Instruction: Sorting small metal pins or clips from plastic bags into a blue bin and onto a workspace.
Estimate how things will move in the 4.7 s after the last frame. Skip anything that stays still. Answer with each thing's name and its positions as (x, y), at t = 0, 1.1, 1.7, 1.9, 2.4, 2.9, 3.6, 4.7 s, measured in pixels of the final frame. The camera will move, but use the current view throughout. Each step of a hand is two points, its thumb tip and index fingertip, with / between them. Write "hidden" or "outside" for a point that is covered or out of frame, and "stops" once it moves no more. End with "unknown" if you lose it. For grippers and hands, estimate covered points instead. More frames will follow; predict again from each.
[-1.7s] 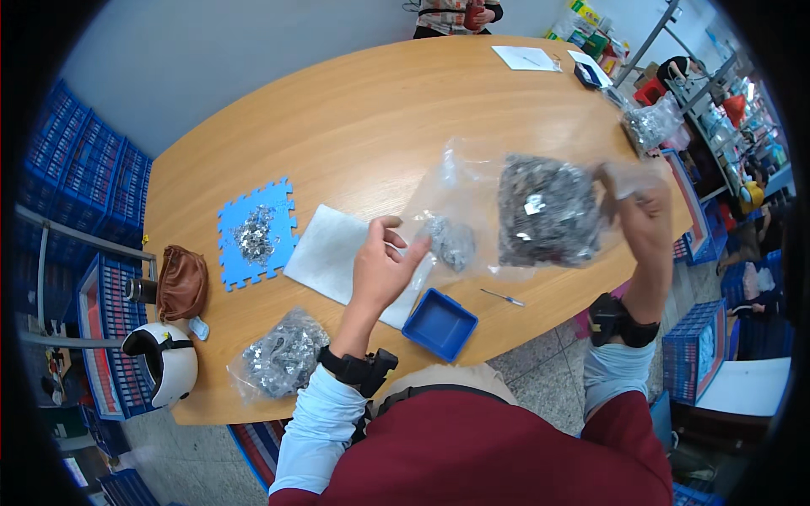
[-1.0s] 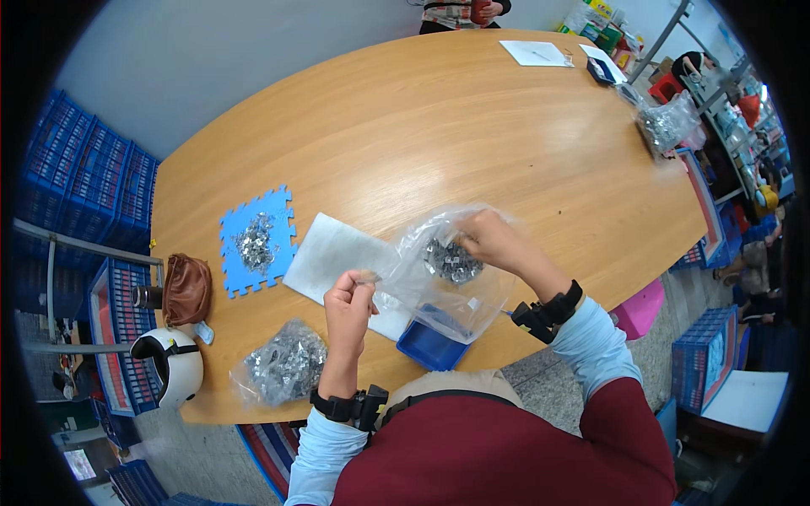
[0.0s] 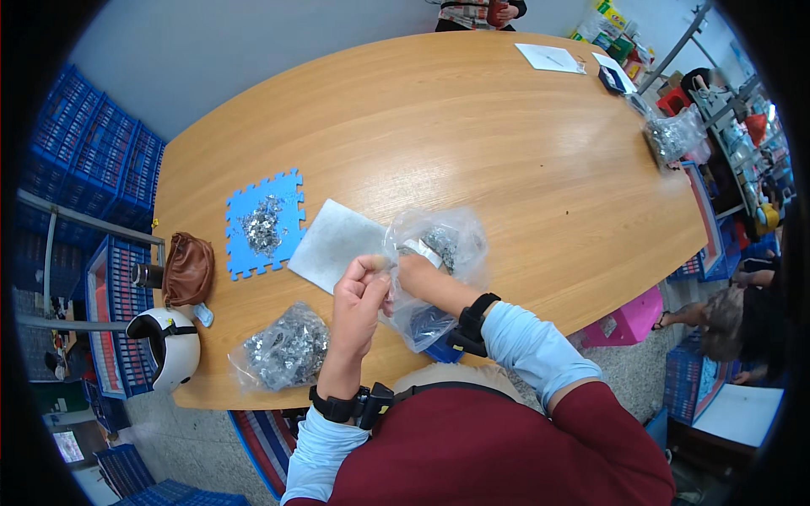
large clear plastic bag: (435, 272) (407, 279) (423, 284) (432, 278) (430, 287) (421, 284) (418, 217) (443, 263)
small bag of metal clips: (437, 247) (427, 258) (448, 257) (447, 264) (447, 264) (447, 264) hidden hidden
small bag of metal clips: (289, 344) (289, 344) (289, 344) (289, 344) (296, 343) (289, 350) (410, 333) (437, 261)
left hand: (388, 274)/(388, 263) (342, 280)/(342, 269) (345, 299)/(338, 278) (323, 335)/(288, 317) (284, 345)/(276, 341) (269, 345)/(271, 344) (386, 294)/(392, 296) (416, 242)/(419, 250)
right hand: (397, 277)/(397, 275) (379, 284)/(375, 270) (433, 266)/(437, 256) (430, 255)/(427, 245) (432, 258)/(426, 246) (428, 241)/(424, 231) (447, 241)/(452, 207) (486, 224)/(476, 233)

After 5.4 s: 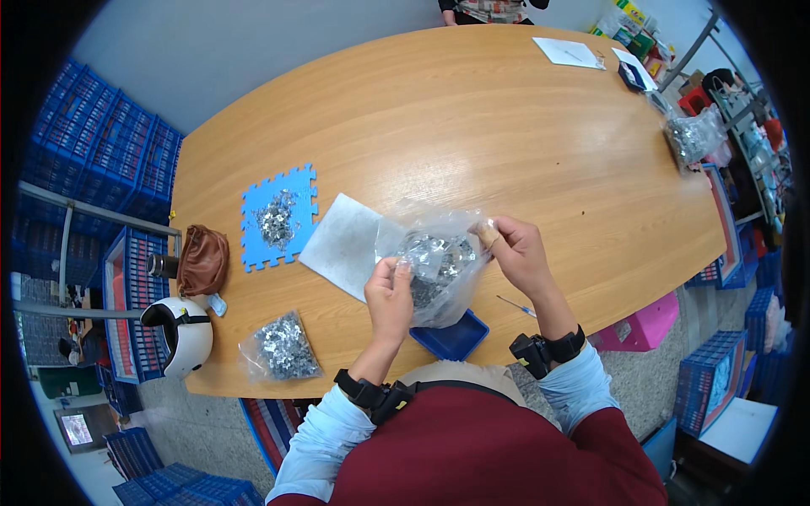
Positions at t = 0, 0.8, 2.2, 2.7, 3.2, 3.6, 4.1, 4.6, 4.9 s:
large clear plastic bag: (433, 263) (401, 273) (415, 277) (408, 270) (420, 264) (411, 268) (400, 278) (404, 278) (409, 276)
small bag of metal clips: (435, 262) (435, 262) (437, 270) (433, 256) (433, 256) (430, 255) (410, 262) stops
left hand: (408, 263)/(413, 265) (411, 266)/(418, 273) (432, 243)/(435, 240) (419, 233)/(419, 232) (393, 234)/(395, 232) (406, 250)/(398, 241) (243, 372)/(243, 374) (265, 351)/(267, 350) (266, 346)/(265, 342)
right hand: (483, 230)/(476, 235) (416, 247)/(413, 243) (459, 257)/(454, 256) (482, 227)/(478, 226) (480, 217)/(475, 215) (479, 214)/(474, 212) (460, 233)/(456, 228) (471, 244)/(465, 232) (478, 244)/(473, 233)

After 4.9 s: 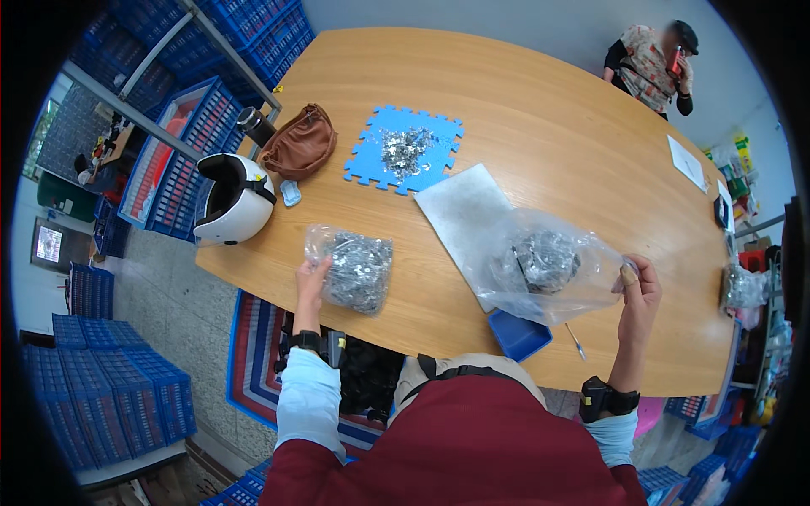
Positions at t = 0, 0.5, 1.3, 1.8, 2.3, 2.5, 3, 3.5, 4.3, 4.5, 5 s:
large clear plastic bag: (544, 266) (535, 259) (535, 259) (535, 259) (535, 259) (535, 259) (529, 307) (521, 296) (559, 266) (555, 244) (545, 261)
small bag of metal clips: (356, 271) (373, 282) (384, 291) (424, 313) (437, 326) (459, 326) (564, 242) (582, 266) (543, 265) (536, 248) (525, 262)
left hand: (330, 258)/(327, 254) (369, 269)/(368, 264) (376, 277)/(361, 284) (425, 306)/(416, 297) (451, 319)/(441, 318) (463, 309)/(456, 301) (511, 272)/(492, 242) (489, 282)/(485, 271) (515, 260)/(510, 237) (507, 216)/(503, 193) (499, 254)/(494, 231)
right hand: (626, 269)/(624, 259) (598, 256)/(614, 231) (422, 295)/(420, 291) (430, 301)/(431, 288) (437, 319)/(430, 293) (464, 319)/(462, 303) (658, 247)/(657, 240) (646, 254)/(637, 258) (566, 246)/(570, 243) (562, 233)/(566, 234) (527, 268)/(533, 262)

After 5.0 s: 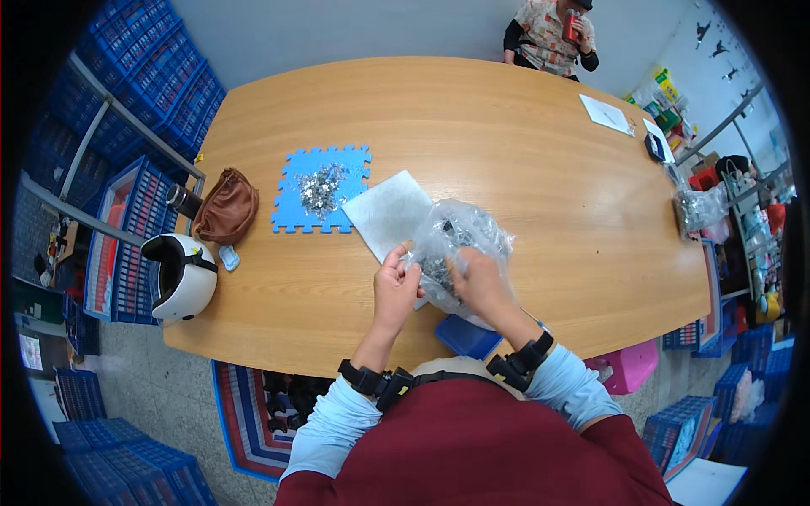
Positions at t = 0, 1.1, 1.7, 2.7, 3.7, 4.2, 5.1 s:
large clear plastic bag: (462, 257) (463, 262) (478, 255) (474, 248) (468, 252) (460, 256) (337, 274)
left hand: (419, 264)/(410, 244) (386, 254)/(396, 247) (393, 260)/(397, 258) (419, 276)/(396, 253) (429, 257)/(421, 239) (433, 225)/(431, 240) (294, 250)/(304, 259)
right hand: (452, 268)/(457, 261) (518, 251)/(511, 261) (405, 260)/(413, 253) (391, 283)/(386, 261) (399, 285)/(399, 275) (521, 275)/(522, 263) (500, 334)/(501, 330)

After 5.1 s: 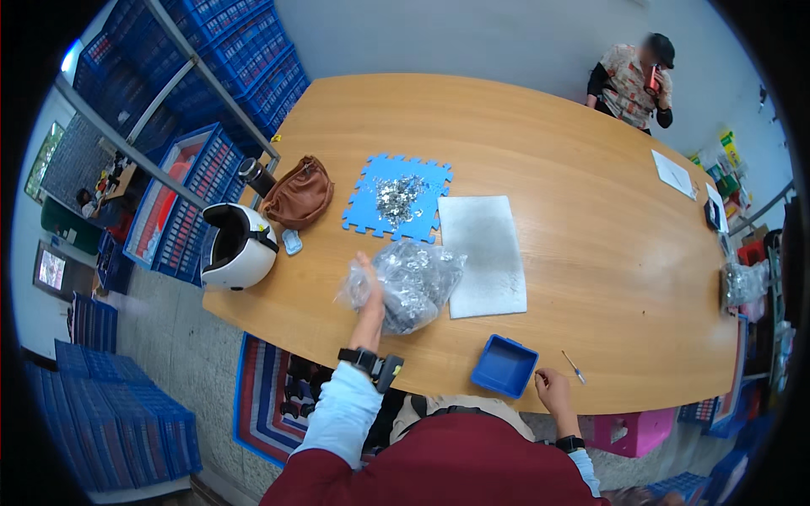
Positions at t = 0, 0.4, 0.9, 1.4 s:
large clear plastic bag: (408, 285) (407, 285) (372, 304) (360, 305)
left hand: (368, 251)/(373, 262) (359, 261)/(374, 265) (308, 273)/(322, 278) (315, 291)/(329, 307)
right hand: (539, 373)/(540, 370) (511, 382)/(509, 375) (499, 338)/(498, 328) (418, 248)/(418, 246)

